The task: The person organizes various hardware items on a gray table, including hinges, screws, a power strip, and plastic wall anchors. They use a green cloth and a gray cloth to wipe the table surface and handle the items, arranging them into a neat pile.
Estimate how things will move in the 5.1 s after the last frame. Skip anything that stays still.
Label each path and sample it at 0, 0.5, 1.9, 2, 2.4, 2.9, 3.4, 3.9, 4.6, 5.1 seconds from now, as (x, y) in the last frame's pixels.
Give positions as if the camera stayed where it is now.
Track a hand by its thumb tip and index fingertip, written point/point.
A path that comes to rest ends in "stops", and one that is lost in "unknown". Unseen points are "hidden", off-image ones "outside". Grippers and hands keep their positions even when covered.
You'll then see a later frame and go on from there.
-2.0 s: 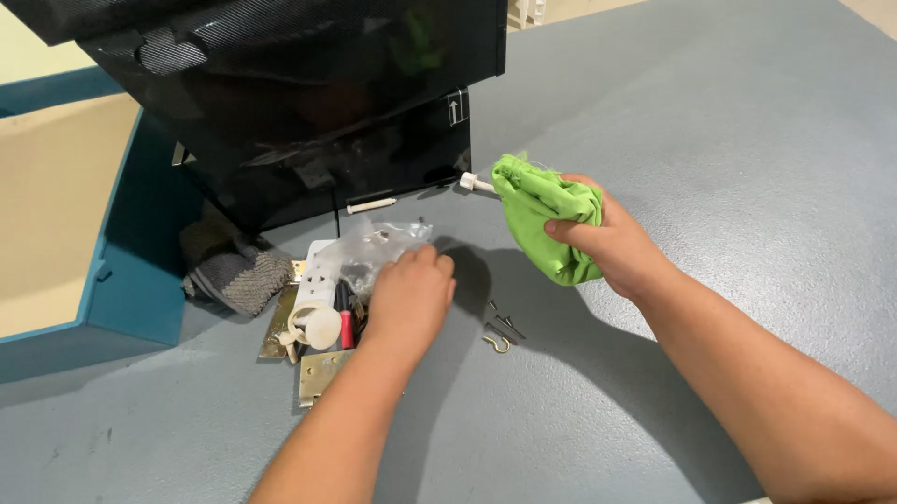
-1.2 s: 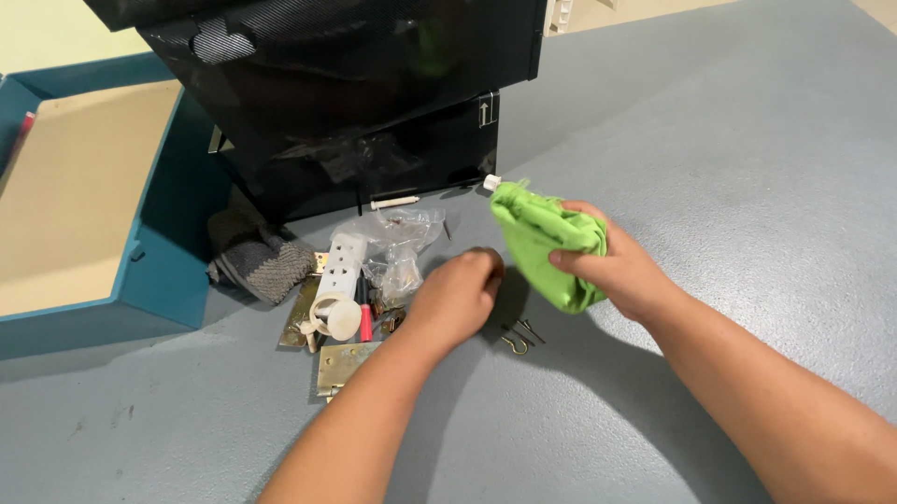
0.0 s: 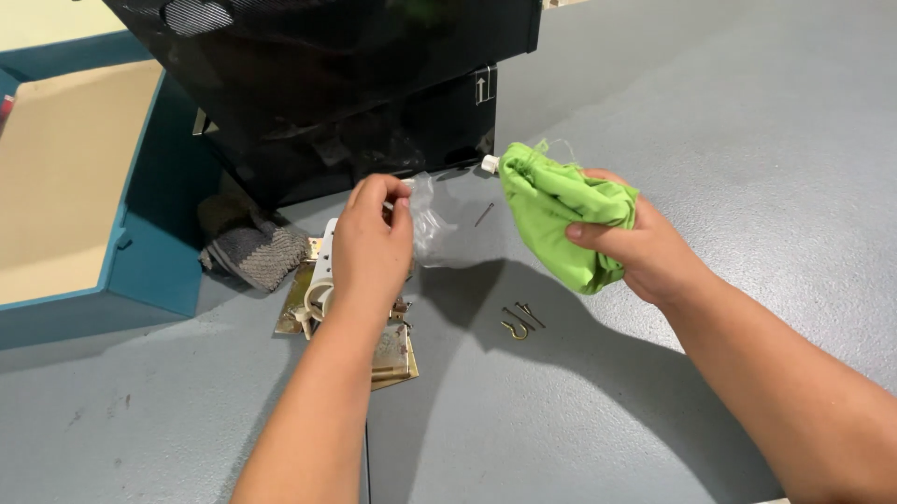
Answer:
green cloth: (566, 217) (560, 222) (577, 219) (597, 231) (624, 309) stops
clear plastic bag: (432, 224) (407, 221) (435, 229) (416, 233) (416, 233) (416, 233) (437, 248) (457, 304) (400, 295) (374, 265)
brass screw hook: (514, 330) (514, 330) (514, 330) (514, 330) (509, 337) (505, 299) (511, 319) hidden hidden hidden
small bunch of dark nails: (524, 316) (524, 316) (524, 316) (524, 316) (521, 314) (517, 311) (513, 308) (476, 303) (415, 296) (400, 268)
left hand: (406, 204)/(402, 197) (505, 314)/(518, 302) (411, 218)/(413, 207) (453, 245)/(461, 231) (500, 344)/(502, 325) (496, 307)/(491, 294) (414, 261)/(404, 241) (444, 283)/(440, 285) (405, 287)/(411, 287) (381, 271)/(394, 273)
right hand: (573, 231)/(565, 181) (568, 244)/(561, 194) (598, 246)/(581, 204) (617, 259)/(598, 217) (596, 278)/(588, 223) (523, 285)/(496, 276) (510, 321)/(489, 308) (489, 263)/(456, 245) (444, 238)/(419, 240) (439, 264)/(409, 244)

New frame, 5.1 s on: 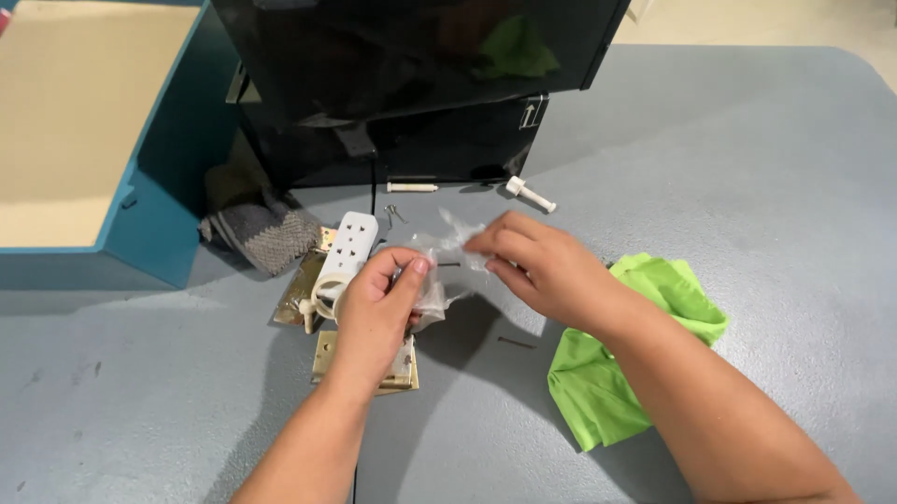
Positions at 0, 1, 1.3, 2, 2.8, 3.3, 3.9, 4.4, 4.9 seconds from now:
clear plastic bag: (443, 262) (443, 225) (478, 248) (488, 287) (465, 278) (491, 279) (546, 297) (536, 312) (536, 312)
white power strip: (349, 249) (349, 249) (349, 249) (349, 249) (349, 249) (349, 249) (349, 249) (402, 238) (429, 245)
white plastic bolt with nut: (530, 193) (530, 193) (532, 187) (509, 222) (473, 276) (510, 290) (551, 306) (535, 301) (535, 301)
small bunch of dark nails: (446, 265) (435, 240) (468, 259) hidden hidden hidden hidden hidden hidden
left hand: (420, 263)/(431, 267) (397, 247)/(400, 249) (426, 256)/(428, 256) (448, 270)/(453, 277) (456, 272)/(455, 273) (459, 283)/(451, 261) (548, 362)/(545, 331) (412, 281)/(379, 236) (409, 280)/(405, 235)
right hand: (488, 268)/(467, 243) (503, 312)/(511, 304) (515, 237)/(512, 224) (510, 245)/(508, 228) (491, 297)/(478, 277) (531, 262)/(510, 242) (607, 282)/(589, 260) (471, 280)/(457, 256) (514, 283)/(499, 250)

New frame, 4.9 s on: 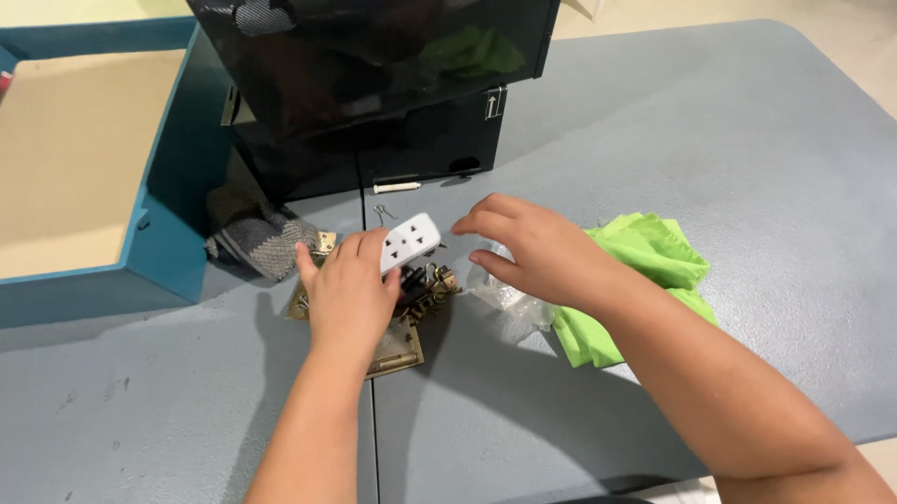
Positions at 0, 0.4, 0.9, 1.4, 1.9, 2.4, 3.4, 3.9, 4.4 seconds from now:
white power strip: (404, 244) (460, 254) (451, 240) (456, 230) (459, 230) (483, 193) (559, 189) (545, 187) (545, 193)
narrow brass hasp: (304, 284) (304, 284) (304, 284) (317, 262) (326, 255) (398, 229) (483, 185) (500, 198) (508, 202)
left hand: (387, 276)/(379, 236) (446, 284)/(440, 228) (434, 266)/(405, 200) (304, 257)/(290, 240) (331, 273)/(311, 266) (389, 256)/(384, 247) (498, 190)/(470, 182) (525, 231)/(486, 201) (523, 232)/(494, 220)
right hand: (473, 261)/(457, 234) (497, 282)/(479, 232) (486, 282)/(475, 228) (486, 274)/(486, 223) (488, 273)/(488, 222) (496, 254)/(508, 210) (552, 225)/(589, 200) (552, 232)/(570, 184) (562, 226)/(556, 187)

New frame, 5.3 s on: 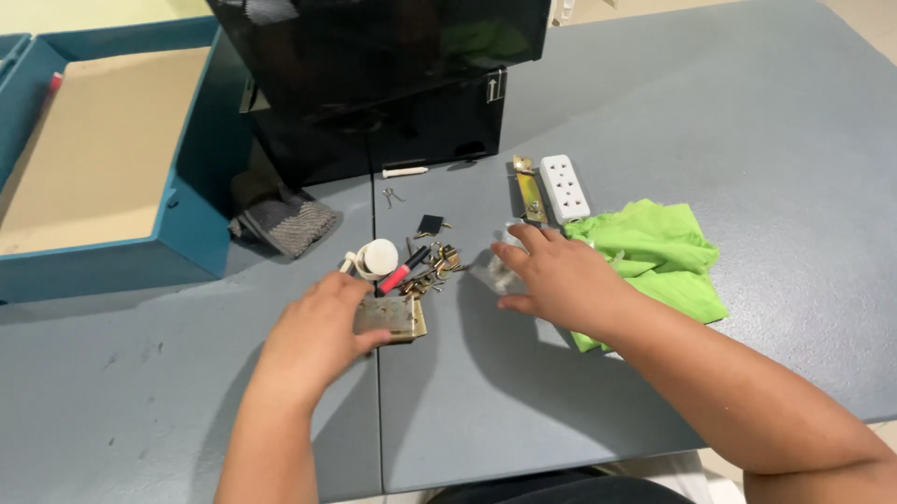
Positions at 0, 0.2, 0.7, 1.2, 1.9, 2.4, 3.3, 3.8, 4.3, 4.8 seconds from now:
clear plastic bag: (507, 270) (522, 290) (496, 334) (509, 316) (495, 332) stops
tarnished silvery door hinge: (383, 318) (390, 319) (432, 224) (504, 190) (496, 201) stops
gray knitted cloth: (285, 217) (285, 217) (285, 217) (285, 217) (285, 217) (285, 217) (285, 217) (285, 217) (287, 226) (449, 206)
white plastic bolt with nut: hidden hidden (482, 353) (481, 348) (476, 333) stops
white plastic wall anchor: (405, 171) (405, 171) (405, 171) (405, 171) (397, 160) (428, 187) (440, 200) (404, 215) (377, 257) (377, 257)
white plastic ring with flip cap: (374, 259) (374, 259) (374, 259) (374, 259) (374, 259) (374, 259) (381, 269) (369, 275) (351, 278) hidden
red and black marker: (404, 270) (404, 270) (404, 270) (404, 270) (404, 270) (404, 270) (404, 270) (401, 272) (406, 312) (406, 312)
left hand: (382, 333)/(364, 285) (387, 355)/(375, 298) (443, 246)/(413, 233) (516, 192)/(473, 172) (454, 177)/(447, 158) (429, 190)/(414, 171) (389, 281)/(385, 252) (377, 268)/(356, 241) (279, 205)/(276, 193) (427, 284)/(445, 252)
right hand: (505, 297)/(493, 242) (504, 325)/(484, 270) (496, 374)/(468, 328) (509, 368)/(485, 329) (503, 351)/(474, 315) (506, 352)/(476, 318) (496, 297)/(477, 270) (413, 261)/(405, 241) (439, 231)/(419, 221) (456, 197)/(450, 152)

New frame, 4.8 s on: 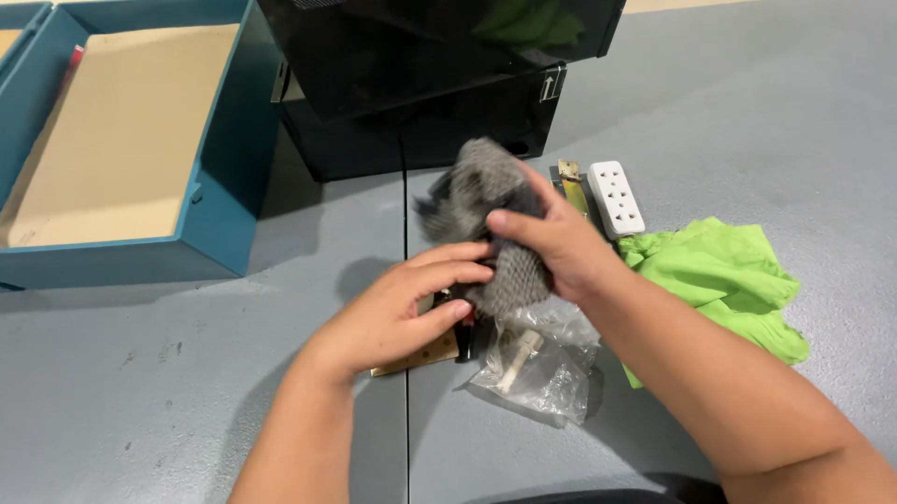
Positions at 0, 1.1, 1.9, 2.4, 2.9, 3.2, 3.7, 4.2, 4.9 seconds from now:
brass door hinge: (419, 354) (419, 354) (419, 354) (419, 354) (419, 354) (398, 355) (456, 250) (471, 226) (498, 213)
gray knitted cloth: (488, 224) (611, 137) (586, 146) (534, 192) (460, 229) (532, 175) (601, 173) (555, 231) (523, 248)
white plastic ring with flip cap: hidden (444, 214) (423, 209) (406, 205) stops
left hand: (466, 313)/(486, 279) (475, 230)/(453, 192) (432, 219)/(420, 179) (530, 237)/(512, 191) (434, 298)/(445, 265) (389, 377)/(379, 315) (436, 243)/(440, 251) (453, 238)/(465, 224) (481, 245)/(465, 243)
right hand: (499, 217)/(490, 164) (657, 100)/(629, 76) (614, 120)/(603, 83) (558, 141)/(544, 123) (474, 236)/(450, 205) (543, 186)/(530, 148) (607, 202)/(610, 153) (529, 218)/(549, 216) (510, 225)/(508, 202)

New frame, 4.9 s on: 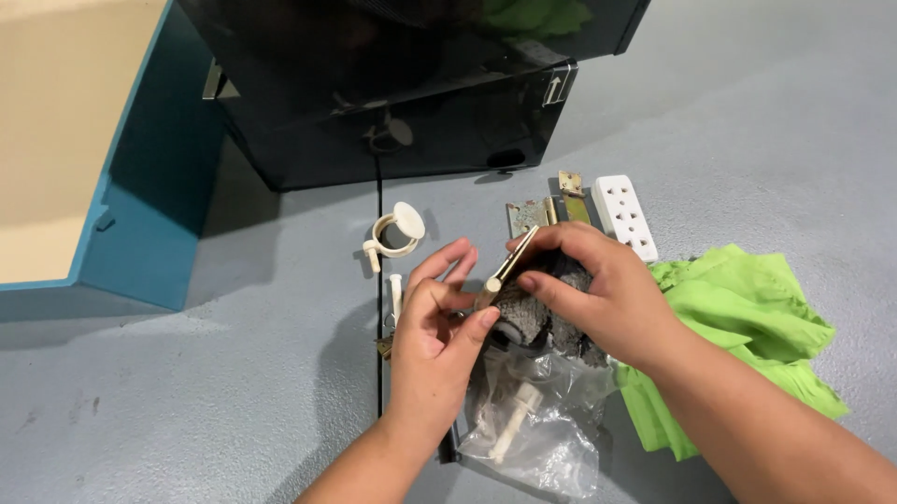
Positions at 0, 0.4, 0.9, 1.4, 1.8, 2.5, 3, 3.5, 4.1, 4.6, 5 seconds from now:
brass door hinge: (510, 265) (466, 257) (502, 303) (496, 302) (470, 319) (461, 310) (451, 296) (456, 286) (476, 236) (455, 292) (484, 302)
gray knitted cloth: (542, 311) (529, 330) (567, 364) (557, 368) (526, 373) (518, 371) (517, 356) (520, 364) (518, 278) (520, 309) (541, 333)
left hand: (492, 310)/(473, 308) (457, 298)/(437, 299) (478, 329)/(456, 319) (477, 325)/(465, 291) (441, 330)/(451, 234) (441, 304)/(450, 238) (420, 295)/(431, 242) (410, 297)/(404, 236) (437, 269)/(410, 245) (468, 328)/(429, 231) (490, 343)/(476, 244)
right hand: (528, 284)/(523, 252) (510, 314)/(496, 249) (567, 309)/(512, 261) (560, 327)/(510, 265) (514, 353)/(476, 285) (517, 360)/(470, 292) (523, 338)/(480, 292) (503, 338)/(482, 307) (525, 273)/(525, 258) (504, 353)/(486, 243) (511, 355)/(480, 257)

